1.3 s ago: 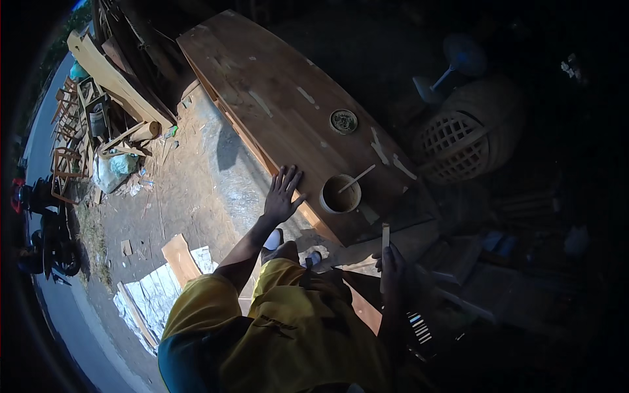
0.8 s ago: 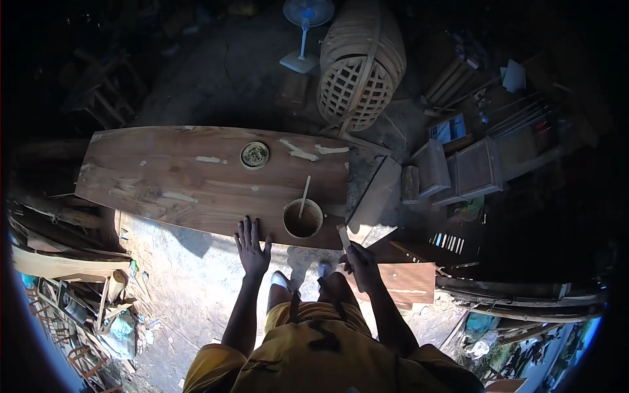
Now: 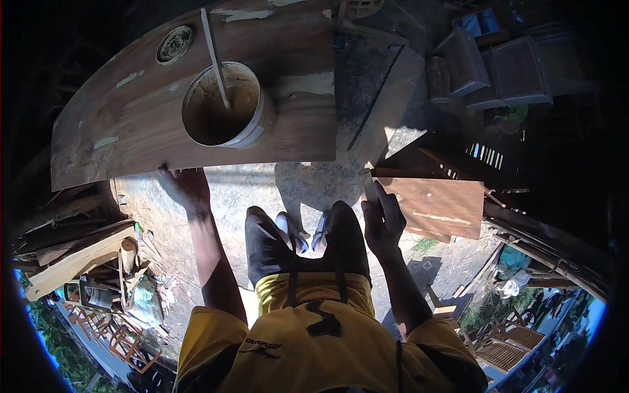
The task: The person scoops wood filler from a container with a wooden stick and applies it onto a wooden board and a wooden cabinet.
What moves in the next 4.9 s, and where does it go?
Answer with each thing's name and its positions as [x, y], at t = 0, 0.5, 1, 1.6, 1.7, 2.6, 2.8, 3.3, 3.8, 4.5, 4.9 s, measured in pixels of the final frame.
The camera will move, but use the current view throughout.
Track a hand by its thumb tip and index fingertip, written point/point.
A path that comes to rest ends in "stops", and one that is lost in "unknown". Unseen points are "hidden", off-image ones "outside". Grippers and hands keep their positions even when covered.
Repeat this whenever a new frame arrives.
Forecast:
flat wooden applicator stick: [369, 187] [342, 165] [333, 151] [334, 141] [332, 142] [336, 148] [336, 148] [312, 148] [315, 149] [300, 145] [297, 127]
left hand: [157, 169]/[168, 149] [154, 150]/[152, 129] [158, 142]/[160, 117] [158, 141]/[161, 115] [159, 141]/[162, 115] [158, 144]/[160, 118] [158, 145]/[159, 119] [156, 145]/[154, 119] [157, 146]/[157, 119] [162, 143]/[163, 116] [163, 140]/[164, 115]
right hand: [363, 202]/[372, 183] [338, 177]/[348, 170] [331, 157]/[339, 153] [331, 151]/[341, 148] [329, 151]/[339, 147] [339, 158]/[342, 155] [338, 157]/[343, 151] [312, 157]/[319, 153] [313, 156]/[322, 155] [299, 153]/[304, 147] [300, 146]/[304, 140]

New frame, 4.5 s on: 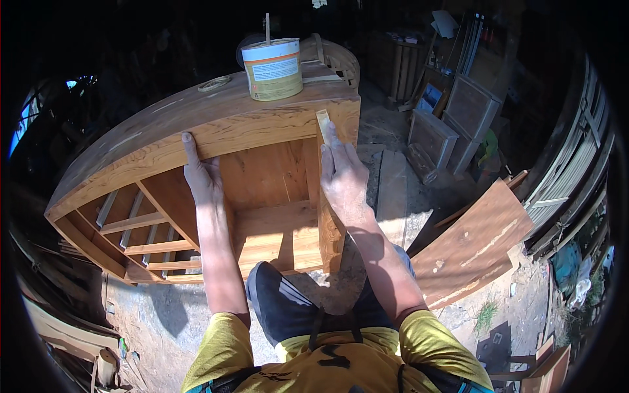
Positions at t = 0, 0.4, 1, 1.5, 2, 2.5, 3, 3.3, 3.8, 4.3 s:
flat wooden applicator stick: [325, 128] [320, 123] [349, 136] [349, 137] [351, 143] [352, 147] [348, 140] [355, 143] [355, 149] [342, 129]
left hand: [186, 138]/[191, 131] [188, 136]/[192, 130] [183, 138]/[190, 131] [179, 139]/[182, 131] [178, 139]/[179, 131] [177, 140]/[179, 131] [177, 139]/[179, 131] [178, 138]/[181, 130] [176, 141]/[179, 133] [173, 143]/[182, 134]
right hand: [325, 148]/[330, 123] [325, 151]/[328, 140] [354, 162]/[355, 140] [355, 162]/[355, 143] [356, 166]/[358, 141] [355, 168]/[358, 150] [354, 169]/[358, 147] [355, 171]/[361, 145] [357, 172]/[359, 155] [349, 153]/[350, 131]

